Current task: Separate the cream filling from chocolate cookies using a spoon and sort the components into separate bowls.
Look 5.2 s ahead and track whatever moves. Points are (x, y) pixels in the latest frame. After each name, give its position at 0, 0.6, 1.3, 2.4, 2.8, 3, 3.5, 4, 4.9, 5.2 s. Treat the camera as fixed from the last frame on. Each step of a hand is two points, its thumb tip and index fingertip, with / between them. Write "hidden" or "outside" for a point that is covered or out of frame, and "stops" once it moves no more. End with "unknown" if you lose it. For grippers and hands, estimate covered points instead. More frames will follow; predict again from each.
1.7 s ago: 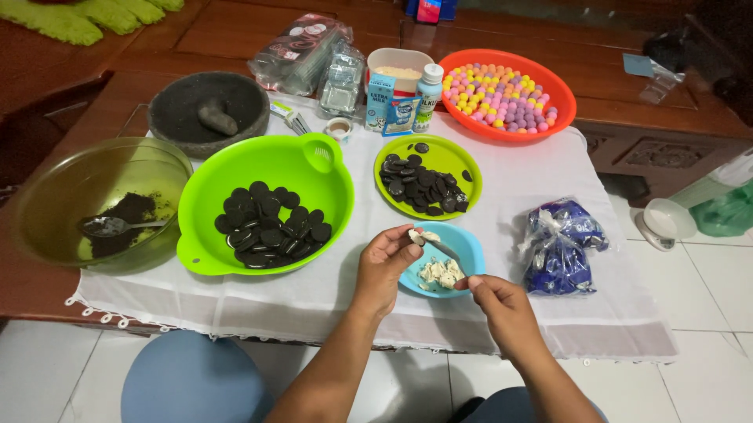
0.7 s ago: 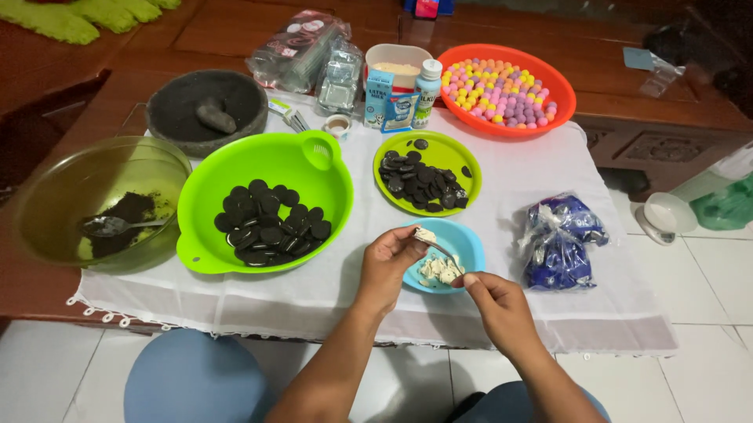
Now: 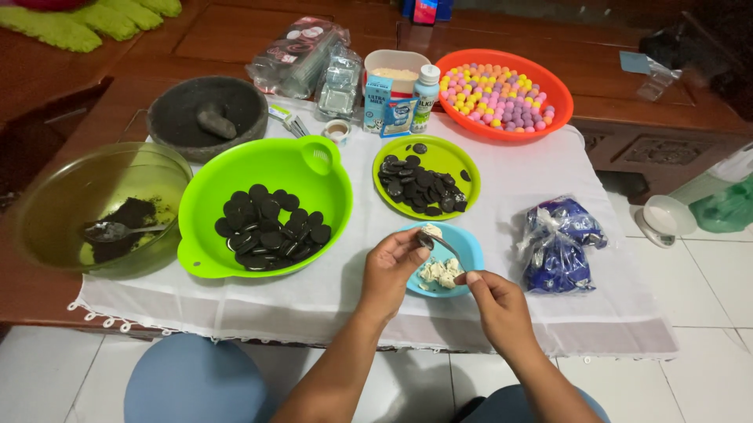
metal spoon: (454, 253) (456, 250) (455, 253) (457, 250) (473, 245) (465, 248) (476, 245) (458, 250) (470, 247) (463, 252)
chocolate cookie half: (425, 240) (420, 236) (422, 240) (439, 259) (437, 264) (435, 267) (432, 260) (434, 262) (428, 252) (446, 252)
left hand: (427, 251)/(422, 230) (423, 247)/(412, 227) (423, 246)/(418, 231) (437, 266)/(436, 231) (431, 266)/(436, 235) (425, 269)/(439, 238) (426, 262)/(436, 238) (433, 272)/(432, 249) (431, 257)/(422, 245) (449, 260)/(447, 249)
right hand: (471, 275)/(456, 284) (472, 276)/(457, 286) (473, 278)/(458, 288) (473, 275)/(458, 283) (483, 271)/(466, 279) (478, 271)/(463, 278) (487, 267)/(469, 276) (473, 274)/(459, 282) (483, 266)/(478, 288) (481, 269)/(468, 280)

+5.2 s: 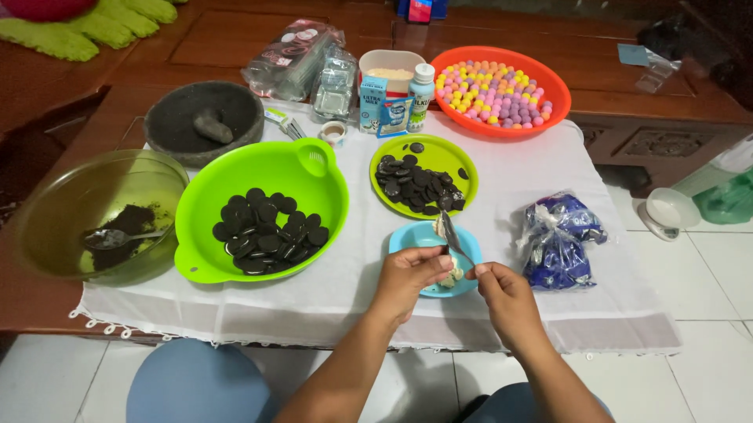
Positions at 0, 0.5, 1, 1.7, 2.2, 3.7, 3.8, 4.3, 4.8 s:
metal spoon: (461, 251) (454, 258) (452, 270) (478, 264) (487, 248) (500, 235) (495, 233) (488, 235) (489, 235)
chocolate cookie half: (444, 251) (436, 250) (424, 246) (429, 264) (428, 243) hidden hidden hidden hidden
left hand: (447, 260)/(445, 249) (439, 256)/(436, 249) (426, 247)/(428, 243) (433, 272)/(430, 258) (423, 247)/(428, 236) (307, 179)/(318, 179) (281, 196)/(288, 189) (276, 206)/(281, 210) (276, 210)/(282, 213)
right hand: (480, 268)/(467, 280) (475, 275)/(466, 288) (477, 284)/(468, 295) (499, 280)/(496, 286) (505, 266)/(490, 272) (515, 259)/(503, 260) (510, 258)/(498, 259) (503, 258)/(493, 260) (502, 259)/(492, 262)

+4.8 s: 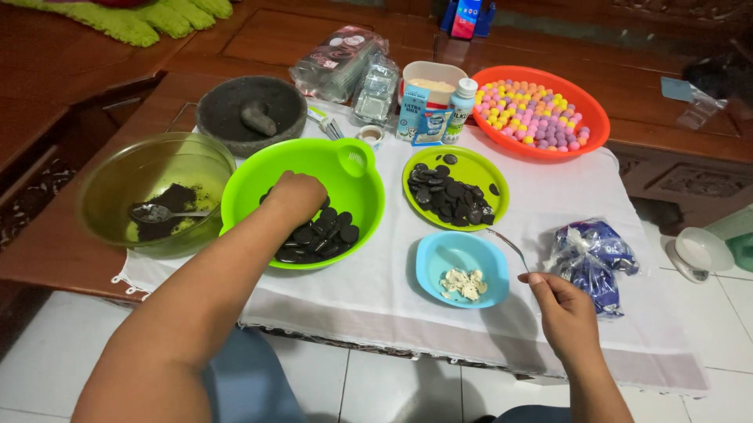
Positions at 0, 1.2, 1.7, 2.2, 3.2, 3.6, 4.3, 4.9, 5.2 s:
metal spoon: (520, 253) (509, 256) (502, 261) (532, 258) (489, 263) (499, 259) (500, 258) (524, 251) (525, 250)
chocolate sandwich cookie: hidden (481, 270) (481, 269) (483, 270) (473, 265) (473, 267) (470, 258) (460, 219) (460, 216)
chocolate cookie half: hidden hidden hidden (496, 267) (470, 248) (473, 252) (471, 248) (457, 210) (442, 171)
left hand: (310, 205)/(315, 209) (480, 271)/(476, 264) (483, 279)/(481, 264) (486, 280)/(484, 264) (481, 281)/(473, 256) (482, 284)/(473, 258) (475, 269)/(472, 252) (470, 226)/(457, 215) (448, 173)/(433, 172)
right hand: (532, 278)/(520, 280) (493, 281)/(493, 279) (487, 284)/(489, 276) (511, 275)/(509, 269) (501, 277)/(488, 282) (510, 275)/(495, 280) (511, 279)/(496, 288) (534, 271)/(515, 274) (535, 273)/(517, 275)

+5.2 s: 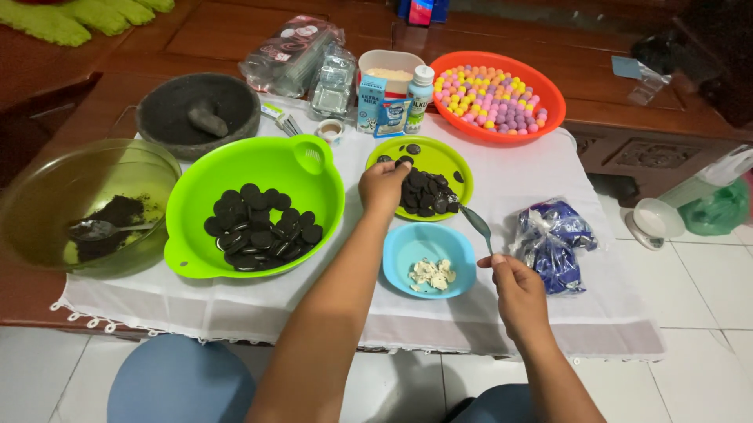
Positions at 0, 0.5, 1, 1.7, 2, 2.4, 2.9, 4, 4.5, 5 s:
metal spoon: (487, 237) (473, 243) (447, 257) (446, 254) (447, 252) (451, 253) (446, 254) (462, 249) (491, 236) (507, 237)
chocolate sandwich cookie: (423, 207) (422, 201) (417, 232) (419, 232) (425, 241) (421, 235) (423, 235) (442, 255) (454, 240) hidden
left hand: (409, 165)/(395, 164) (426, 213)/(418, 193) (423, 246)/(414, 224) (424, 245)/(420, 227) (431, 252)/(428, 236) (426, 247)/(417, 226) (429, 249)/(422, 228) (441, 263)/(443, 230) (462, 253)/(453, 216) (448, 199)/(452, 187)
right hand: (498, 259)/(481, 262) (483, 264)/(468, 267) (463, 278)/(451, 284) (460, 276)/(447, 285) (463, 274)/(450, 282) (465, 275)/(451, 285) (461, 276)/(449, 286) (471, 269)/(458, 280) (500, 257)/(483, 262) (512, 257)/(495, 261)

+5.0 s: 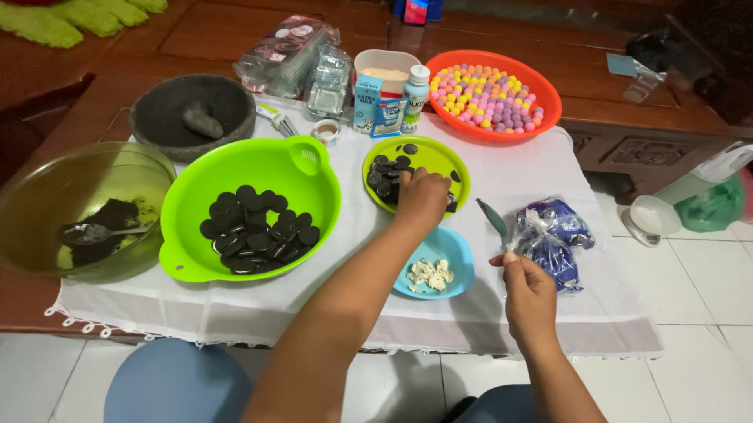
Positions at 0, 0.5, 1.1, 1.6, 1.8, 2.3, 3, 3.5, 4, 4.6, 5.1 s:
metal spoon: (504, 236) (499, 236) (493, 237) (473, 242) (472, 243) (464, 248) (492, 236) (495, 234) (493, 234) (441, 250) (441, 252)
chocolate sandwich cookie: hidden hidden hidden (423, 237) (443, 252) (445, 258) (442, 258) (435, 223) (424, 226) (410, 230) (410, 231)
chocolate cookie half: hidden hidden hidden hidden hidden hidden (462, 253) (441, 217) (397, 166) hidden hidden
left hand: (445, 199)/(448, 186) (289, 177)/(298, 182) (259, 194)/(268, 200) (420, 241)/(419, 226) (439, 250)/(436, 242) (448, 266)/(440, 256) (444, 261)/(445, 251) (437, 224)/(433, 218) (403, 168)/(393, 167) (413, 243)/(407, 221) (414, 244)/(406, 223)
right hand: (509, 256)/(492, 260) (506, 256)/(488, 267) (501, 256)/(482, 268) (463, 267)/(458, 260) (458, 270)/(458, 262) (449, 274)/(453, 268) (472, 259)/(471, 257) (476, 254)/(474, 251) (484, 253)/(477, 250) (460, 275)/(445, 280) (457, 275)/(443, 281)

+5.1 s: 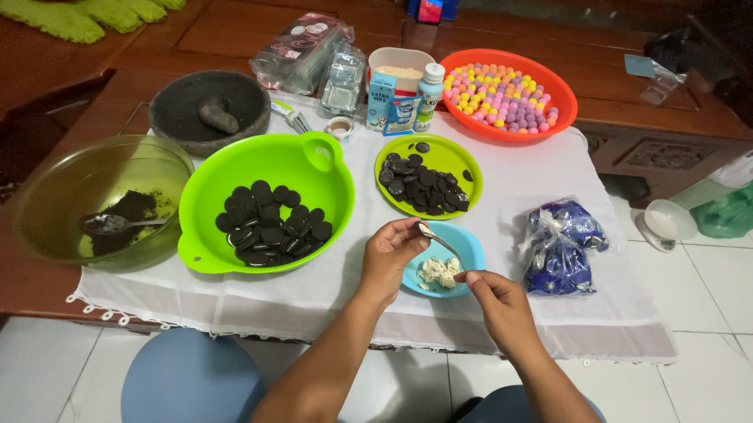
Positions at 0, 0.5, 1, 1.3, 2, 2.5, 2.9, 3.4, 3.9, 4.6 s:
metal spoon: (454, 251) (458, 250) (456, 253) (458, 251) (482, 242) (496, 235) (496, 234) (489, 236) (487, 236) (477, 238)
left hand: (427, 243)/(419, 222) (433, 245)/(429, 225) (427, 242)/(422, 221) (427, 244)/(423, 224) (436, 232)/(429, 217) (416, 197)/(416, 186) (371, 184)/(377, 174) (286, 207)/(288, 207) (281, 213)/(286, 213) (389, 211)/(390, 200)
right hand: (470, 275)/(456, 281) (472, 273)/(458, 277) (470, 278)/(455, 283) (472, 275)/(457, 281) (490, 266)/(474, 267) (507, 259)/(499, 259) (507, 261)/(500, 259) (500, 261)/(495, 268) (499, 261)/(493, 267) (483, 263)/(474, 265)

